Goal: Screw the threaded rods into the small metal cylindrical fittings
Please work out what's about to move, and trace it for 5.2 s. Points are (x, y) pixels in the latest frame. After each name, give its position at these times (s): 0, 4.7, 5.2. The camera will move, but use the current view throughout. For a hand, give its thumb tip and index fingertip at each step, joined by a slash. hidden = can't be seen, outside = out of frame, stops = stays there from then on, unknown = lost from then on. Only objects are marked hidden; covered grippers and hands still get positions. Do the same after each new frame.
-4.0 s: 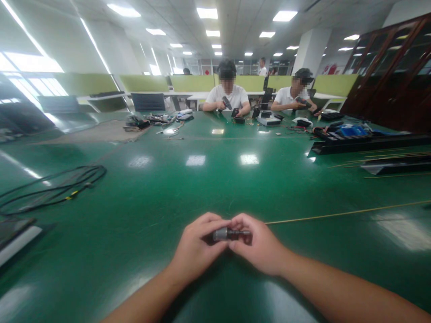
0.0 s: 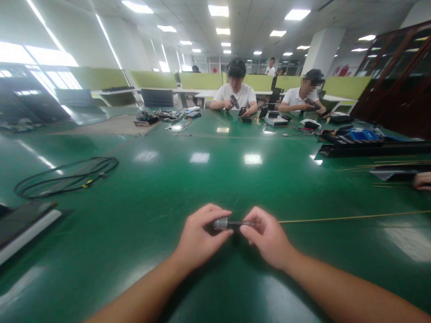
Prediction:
right hand: (241, 227)/(246, 228) (225, 275)/(228, 265) (224, 276)/(228, 264)

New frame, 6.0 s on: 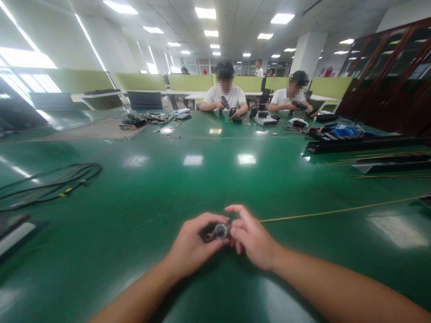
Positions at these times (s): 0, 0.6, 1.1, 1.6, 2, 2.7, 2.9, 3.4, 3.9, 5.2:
metal cylindrical fitting with shaft: (221, 231) (218, 239) (217, 234) (218, 234) (217, 229) (214, 229) (214, 231) (215, 232) (216, 234) (212, 233)
small metal coil spring: (212, 235) (212, 237) (216, 223) (219, 224) (223, 220) (228, 228) (229, 230) stops
left hand: (226, 238)/(229, 224) (226, 251)/(226, 235) (225, 244)/(221, 237) (225, 241)/(224, 231) (223, 237)/(227, 225) (220, 235)/(219, 223) (220, 236)/(221, 225) (222, 239)/(222, 226) (221, 239)/(223, 228) (218, 237)/(220, 226)
right hand: (232, 231)/(225, 215) (230, 236)/(222, 222) (230, 237)/(220, 223) (228, 241)/(221, 222) (227, 241)/(224, 220) (231, 240)/(226, 218) (232, 239)/(226, 223) (229, 236)/(224, 232) (227, 239)/(226, 236) (226, 237)/(229, 236)

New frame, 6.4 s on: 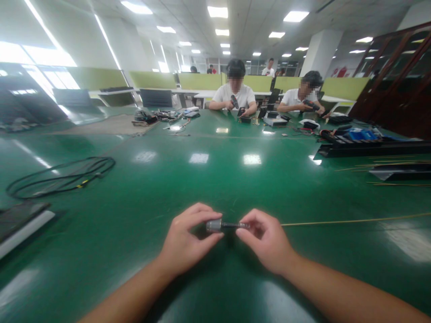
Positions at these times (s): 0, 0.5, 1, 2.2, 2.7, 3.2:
metal cylindrical fitting with shaft: (215, 225) (213, 223) (206, 211) hidden hidden hidden
left hand: (221, 231)/(223, 219) (219, 229)/(222, 217) (214, 214)/(210, 205) unknown
right hand: (238, 231)/(241, 230) (240, 230)/(242, 229) (244, 222)/(246, 229) (234, 227)/(240, 250) (231, 231)/(240, 253) (229, 237)/(234, 251)

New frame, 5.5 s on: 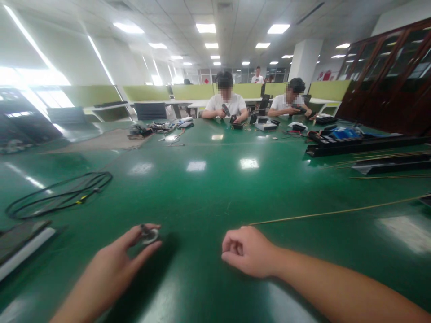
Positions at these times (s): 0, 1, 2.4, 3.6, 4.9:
right hand: (226, 257)/(227, 256) (232, 244)/(231, 232) (233, 239)/(236, 235) (231, 235)/(236, 234) (232, 234)/(235, 231)

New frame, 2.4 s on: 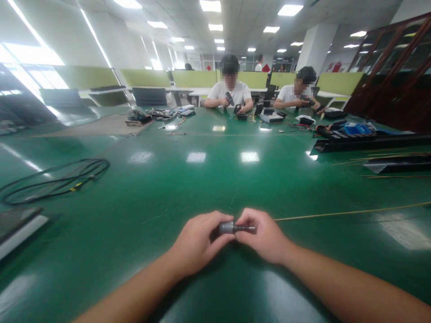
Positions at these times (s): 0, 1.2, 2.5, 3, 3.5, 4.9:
metal cylindrical fitting with shaft: (228, 228) (228, 227) (226, 225) (225, 223) (224, 222) (221, 218)
small metal coil spring: (242, 228) (243, 228) (243, 224) (241, 223) (242, 223) (245, 218)
left hand: (232, 236)/(233, 223) (233, 237)/(234, 224) (230, 234)/(232, 220) (229, 232)/(231, 218) (228, 230)/(230, 217) (225, 226)/(227, 213)
right hand: (237, 235)/(240, 231) (236, 232)/(241, 230) (237, 230)/(239, 227) (235, 230)/(240, 225) (234, 229)/(238, 224) (238, 224)/(242, 221)

